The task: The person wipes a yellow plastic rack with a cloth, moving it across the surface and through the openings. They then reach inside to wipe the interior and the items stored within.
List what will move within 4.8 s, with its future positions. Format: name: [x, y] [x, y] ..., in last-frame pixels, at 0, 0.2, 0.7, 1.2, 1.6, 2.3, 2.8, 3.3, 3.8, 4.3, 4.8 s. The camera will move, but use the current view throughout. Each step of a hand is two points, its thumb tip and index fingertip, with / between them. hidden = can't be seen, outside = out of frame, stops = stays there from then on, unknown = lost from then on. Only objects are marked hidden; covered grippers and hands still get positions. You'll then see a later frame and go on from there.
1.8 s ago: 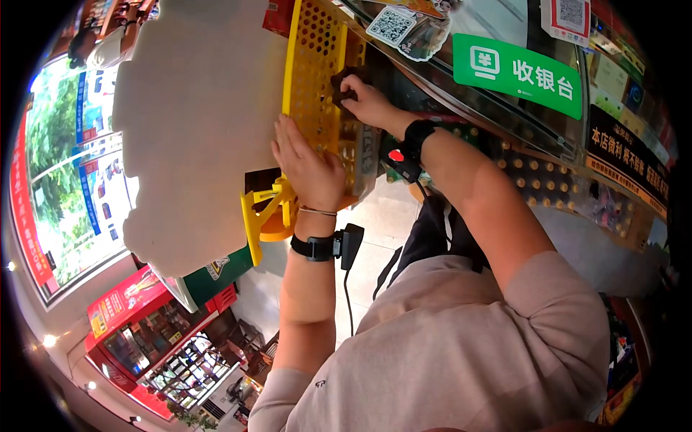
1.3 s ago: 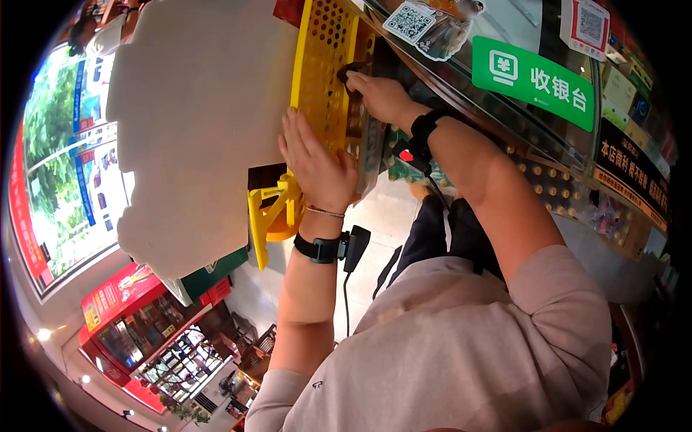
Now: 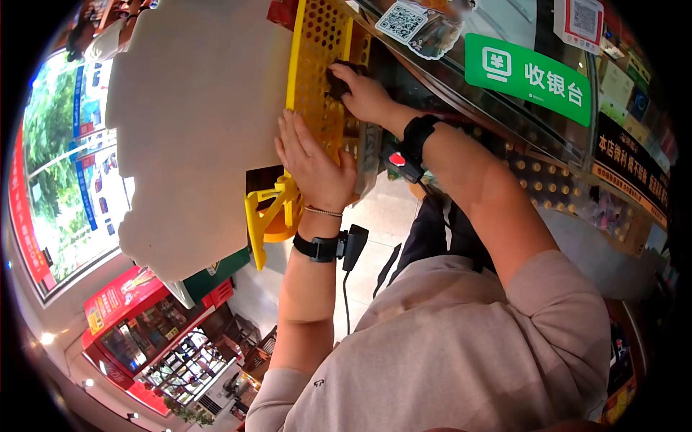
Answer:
dark brown cloth: [341, 81] [348, 101] [344, 76] [345, 49] [344, 48] [345, 41] [346, 35] [349, 47] [338, 68] [347, 75] [332, 64]
right hand: [343, 93]/[329, 65] [341, 86]/[339, 58] [348, 103]/[334, 70] [357, 63]/[343, 36] [352, 60]/[340, 35] [352, 56]/[343, 29] [345, 48]/[345, 20] [347, 68]/[341, 48] [353, 80]/[335, 54] [346, 100]/[330, 68] [341, 85]/[323, 53]

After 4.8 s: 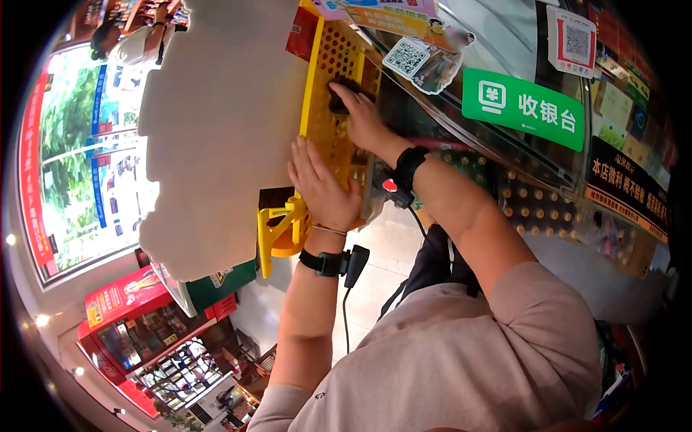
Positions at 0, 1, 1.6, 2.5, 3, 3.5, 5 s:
dark brown cloth: [344, 95] [337, 97] [406, 237] [435, 230] [387, 151] [361, 110] [355, 126]
left hand: [349, 174]/[311, 138] [344, 179]/[299, 143] [395, 258]/[373, 213] [360, 261]/[358, 247] [294, 253]/[294, 250] [291, 238]/[289, 228] [288, 241]/[289, 228]
right hand: [351, 115]/[336, 85] [347, 106]/[329, 75] [410, 221]/[383, 192] [429, 216]/[420, 193] [382, 162]/[389, 136] [371, 128]/[356, 114] [367, 149]/[351, 124]

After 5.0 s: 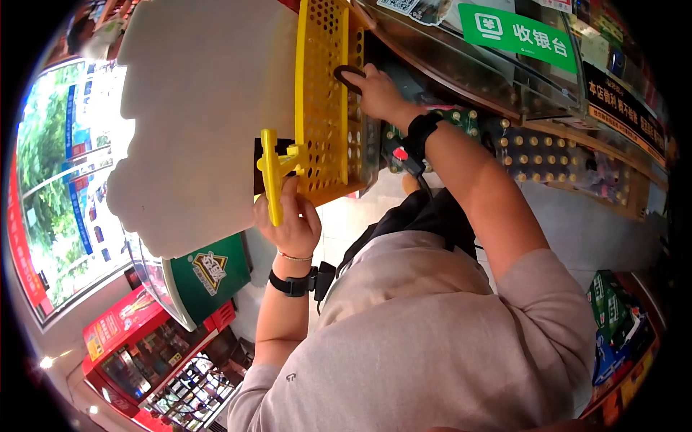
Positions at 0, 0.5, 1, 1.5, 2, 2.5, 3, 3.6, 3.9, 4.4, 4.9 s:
dark brown cloth: [348, 77] [346, 112] [353, 122] [347, 113] [350, 140] [348, 131] [358, 154] [356, 135] [351, 139] [348, 155] [344, 170]
right hand: [363, 99]/[343, 76] [357, 133]/[342, 111] [361, 135]/[338, 116] [360, 130]/[343, 108] [361, 158]/[345, 141] [367, 140]/[346, 134] [380, 164]/[352, 152] [369, 151]/[352, 130] [365, 155]/[346, 137] [355, 171]/[341, 146] [354, 184]/[336, 161]

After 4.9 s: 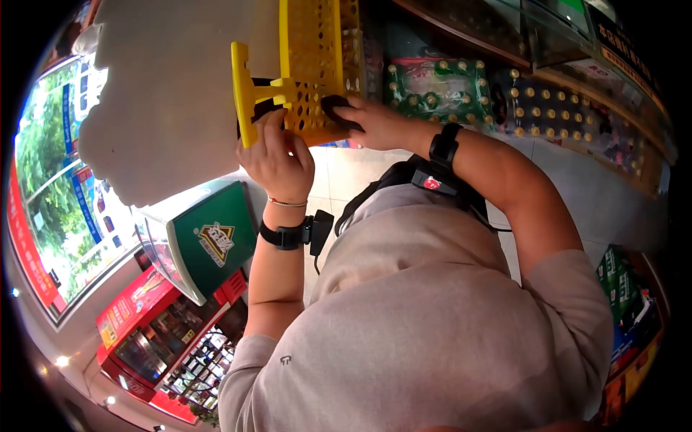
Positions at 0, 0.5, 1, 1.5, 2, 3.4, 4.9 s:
dark brown cloth: [339, 112] [356, 124] [362, 125] [387, 119] [386, 117] [390, 95] [346, 79]
left hand: [286, 132]/[284, 110] [285, 134]/[285, 112] [282, 133]/[281, 110] [283, 132]/[282, 114] [369, 135]/[357, 109] [332, 147]/[329, 134] [259, 136]/[264, 116]
right hand: [352, 127]/[330, 103] [351, 121]/[329, 108] [362, 127]/[338, 112] [372, 119]/[373, 114] [401, 130]/[374, 110] [384, 108]/[376, 73] [368, 93]/[330, 81]

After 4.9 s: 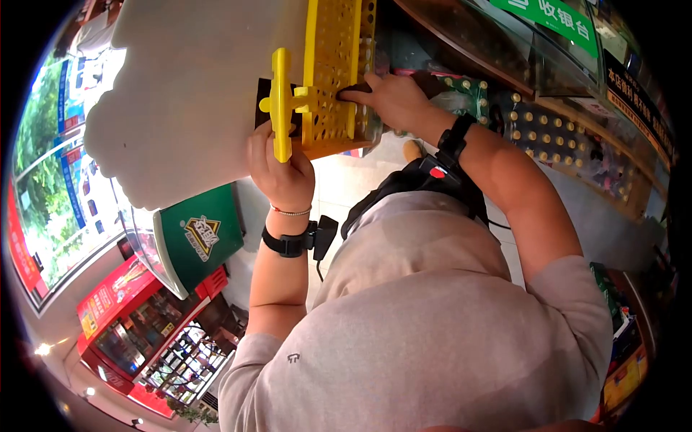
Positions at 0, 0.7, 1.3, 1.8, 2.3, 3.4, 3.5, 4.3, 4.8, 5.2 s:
dark brown cloth: [362, 91] [359, 115] [353, 109] [350, 109] [364, 120] [355, 123] [362, 140] [361, 110] [362, 136] [356, 113]
left hand: [279, 143]/[288, 124] [280, 142]/[293, 128] [284, 143]/[296, 127] [286, 142]/[296, 127] [284, 144]/[297, 127] [283, 140]/[297, 128] [282, 142]/[297, 127] [283, 139]/[296, 129] [282, 140]/[297, 128] [299, 145]/[313, 136]
right hand: [382, 107]/[346, 91] [364, 132]/[345, 100] [364, 119]/[334, 91] [357, 115]/[332, 92] [370, 135]/[338, 101] [361, 143]/[332, 111] [373, 153]/[340, 130] [370, 127]/[342, 118] [373, 156]/[346, 134] [373, 129]/[350, 110]

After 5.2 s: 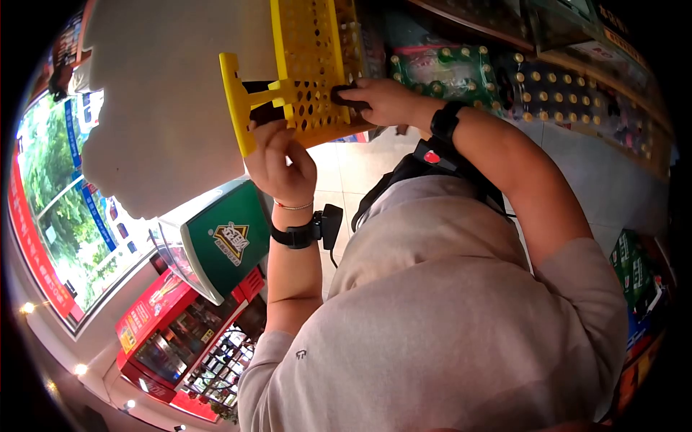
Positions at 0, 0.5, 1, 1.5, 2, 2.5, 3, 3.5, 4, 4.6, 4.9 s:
dark brown cloth: [347, 97] [365, 114] [355, 110] [358, 114] [354, 60] [352, 97] [345, 95] [333, 91] [337, 90] [397, 121] [420, 116]
left hand: [281, 137]/[291, 126] [306, 133]/[314, 122] [304, 135]/[314, 122] [307, 134]/[315, 124] [308, 133]/[315, 124] [309, 132]/[316, 125] [310, 132]/[317, 124] [310, 134]/[317, 127] [310, 136]/[316, 130] [387, 147]/[372, 116] [416, 143]/[397, 116]
right hand: [366, 110]/[340, 95] [364, 110]/[337, 92] [374, 124]/[349, 109] [375, 118]/[345, 113] [363, 74]/[346, 48] [362, 113]/[344, 103] [363, 108]/[339, 99] [352, 107]/[325, 95] [355, 102]/[324, 96] [396, 110]/[372, 100] [423, 97]/[404, 90]

